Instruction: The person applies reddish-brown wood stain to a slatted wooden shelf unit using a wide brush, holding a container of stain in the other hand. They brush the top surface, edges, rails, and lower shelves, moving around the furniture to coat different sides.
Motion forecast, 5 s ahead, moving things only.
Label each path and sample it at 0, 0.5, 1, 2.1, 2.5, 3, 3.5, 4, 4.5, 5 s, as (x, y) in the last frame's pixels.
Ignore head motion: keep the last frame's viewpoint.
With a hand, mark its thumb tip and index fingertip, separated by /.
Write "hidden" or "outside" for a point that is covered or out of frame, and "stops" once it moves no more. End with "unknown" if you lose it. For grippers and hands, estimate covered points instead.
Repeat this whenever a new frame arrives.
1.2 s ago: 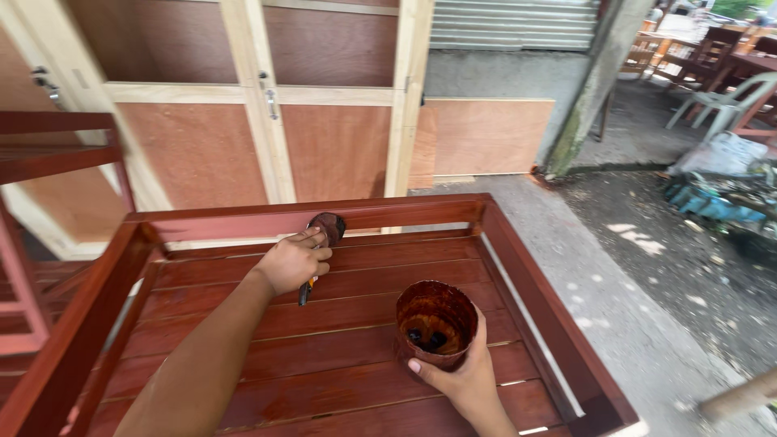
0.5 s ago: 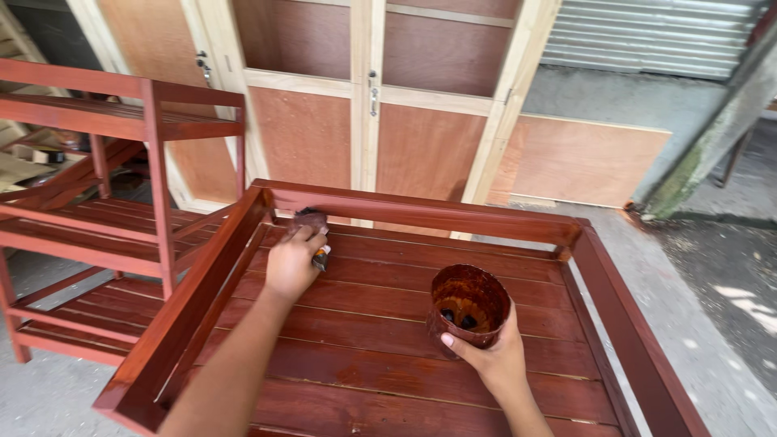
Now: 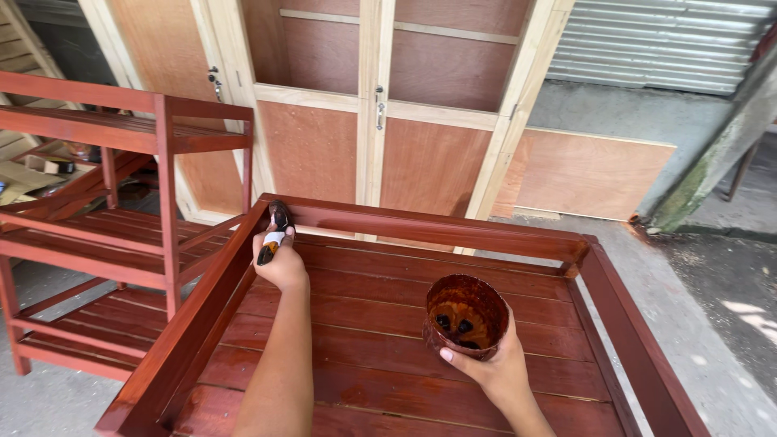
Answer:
wide paintbrush with black and yellow handle: (274, 235) (298, 245) (319, 247) (312, 238) (400, 254) (508, 266) (560, 275) (415, 244) (274, 236) (270, 242)
round stain-coated plastic container: (465, 318) (458, 317) (473, 323) (499, 336) (528, 349) (586, 378) (606, 401) (523, 362) (512, 361) (512, 371)
left hand: (290, 228)/(278, 226) (316, 241)/(305, 239) (331, 245)/(322, 244) (328, 234)/(318, 232) (415, 251)/(407, 246) (529, 268)/(519, 262) (579, 280)/(571, 272) (424, 248)/(415, 242) (290, 234)/(278, 233) (284, 238)/(274, 236)
right hand: (444, 350)/(481, 297) (438, 350)/(472, 297) (453, 355)/(488, 305) (477, 365)/(515, 317) (504, 379)/(542, 332) (555, 403)/(604, 364) (571, 423)/(620, 384) (495, 389)/(539, 342) (484, 389)/(528, 344) (487, 399)/(526, 351)

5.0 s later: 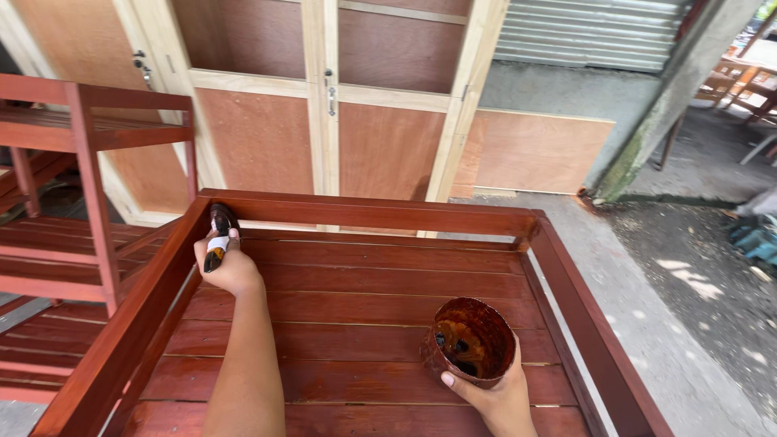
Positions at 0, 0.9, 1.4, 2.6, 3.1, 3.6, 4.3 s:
wide paintbrush with black and yellow handle: (218, 239) (461, 250) (503, 255) (534, 302) outside outside outside
round stain-coated plastic container: (470, 344) (567, 383) (569, 417) outside outside outside outside
left hand: (233, 233)/(222, 232) (477, 248)/(467, 248) (522, 259)/(511, 257) (555, 317)/(545, 300) outside outside outside
right hand: (447, 372)/(482, 323) (537, 410)/(583, 368) outside/(589, 388) outside outside outside outside

